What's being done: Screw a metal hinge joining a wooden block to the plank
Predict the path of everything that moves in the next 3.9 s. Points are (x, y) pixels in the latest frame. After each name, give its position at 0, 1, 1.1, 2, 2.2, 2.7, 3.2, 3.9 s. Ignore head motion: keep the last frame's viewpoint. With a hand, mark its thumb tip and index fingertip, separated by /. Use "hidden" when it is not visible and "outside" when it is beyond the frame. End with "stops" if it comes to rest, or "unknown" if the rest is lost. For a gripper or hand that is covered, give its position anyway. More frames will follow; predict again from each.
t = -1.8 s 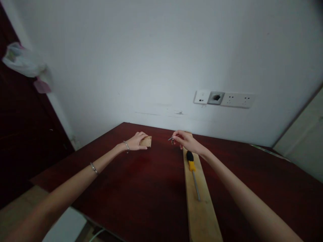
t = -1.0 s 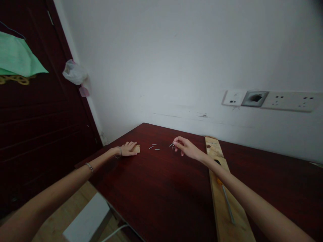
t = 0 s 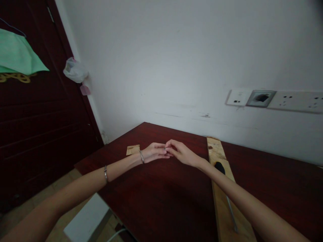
metal screw: (163, 151) (157, 158) stops
left hand: (167, 153)/(169, 150) (147, 141)/(146, 136) (147, 141)/(146, 136) (149, 143)/(149, 138) (150, 143)/(149, 138) (149, 143)/(149, 138) (151, 143)/(150, 141) (149, 142)/(149, 142)
right hand: (166, 149)/(166, 151) (158, 160)/(158, 160) (157, 161)/(157, 162) (161, 162)/(160, 162) (165, 161)/(164, 162) (200, 158)/(196, 158) (229, 179)/(222, 176) (244, 196)/(236, 191)

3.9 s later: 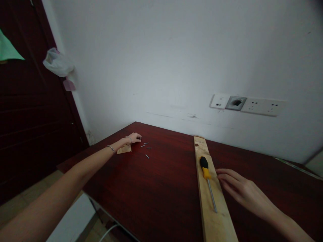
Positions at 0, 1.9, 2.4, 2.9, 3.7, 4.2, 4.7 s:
long wooden plank: (210, 187) (210, 187) (210, 187) (210, 187) (210, 187) (224, 185) (217, 136)
yellow and black screwdriver: (207, 176) (207, 177) (207, 177) (206, 177) (248, 198) (256, 195) (255, 191)
right hand: (222, 182)/(216, 180) (203, 166)/(204, 160) (203, 167)/(204, 160) (202, 166)/(203, 159) (241, 182)/(239, 173) (249, 179)/(246, 169) (245, 169)/(244, 162)

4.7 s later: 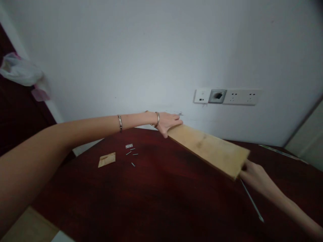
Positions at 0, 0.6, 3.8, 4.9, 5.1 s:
long wooden plank: (192, 139) (126, 125) (120, 140) (113, 142) (113, 142)
yellow and black screwdriver: (243, 184) (169, 165) (141, 160) (98, 186) (98, 186)
left hand: (166, 138)/(180, 127) (123, 133)/(124, 125) (134, 133)/(136, 127) (142, 140)/(146, 133) (156, 148)/(158, 140)
right hand: (232, 164)/(230, 156) (165, 157)/(164, 149) (136, 159)/(139, 155) (124, 165)/(124, 161) (155, 155)/(154, 152)

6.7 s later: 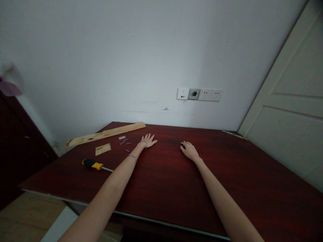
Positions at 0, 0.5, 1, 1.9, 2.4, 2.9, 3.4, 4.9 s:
long wooden plank: (108, 133) (108, 133) (108, 133) (118, 126) (113, 130) (115, 130) (116, 129) (179, 147)
right hand: (181, 146)/(181, 143) (181, 146)/(181, 143) (181, 146)/(181, 143) (145, 127)/(144, 125) (133, 128)/(133, 127) (133, 129)/(132, 128) (136, 127)/(135, 125) (184, 173)/(192, 163)

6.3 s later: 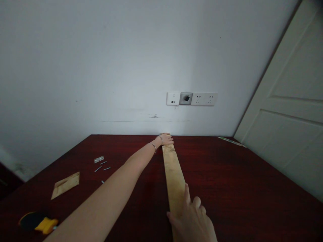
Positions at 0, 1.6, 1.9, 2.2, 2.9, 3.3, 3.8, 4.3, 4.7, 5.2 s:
small wooden block: (66, 185) (66, 185) (66, 185) (65, 189) (68, 187) (70, 183) (126, 158) (150, 171) (152, 170) (154, 170)
long wooden plank: (174, 177) (175, 192) stops
left hand: (168, 142)/(172, 144) (101, 139)/(106, 133) (63, 175)/(66, 169) (51, 202)/(57, 186) (49, 207)/(58, 191) (60, 199)/(63, 184) (116, 169)/(120, 156) (142, 180)/(145, 167) (145, 178)/(147, 165) (150, 178)/(154, 157)
right hand: (174, 209)/(186, 187) (141, 171)/(141, 142) (102, 185)/(97, 157) (76, 194)/(74, 166) (78, 190)/(73, 171) (79, 187)/(75, 167) (133, 165)/(129, 147) (157, 177)/(156, 160) (158, 175)/(157, 160) (170, 166)/(170, 156)

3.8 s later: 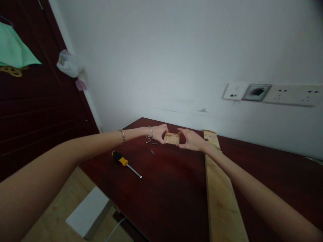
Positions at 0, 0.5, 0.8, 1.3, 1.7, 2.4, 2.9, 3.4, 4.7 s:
small wooden block: (172, 138) (192, 157) (194, 157) (194, 158) (194, 158) (194, 157) stops
left hand: (162, 144)/(166, 136) (183, 162)/(186, 153) (185, 162)/(188, 152) (191, 164)/(195, 147) (193, 164)/(196, 150) (191, 165)/(193, 153) (194, 166)/(195, 154) stops
right hand: (178, 145)/(176, 130) (200, 165)/(199, 150) (200, 164)/(200, 150) (216, 161)/(215, 152) stops

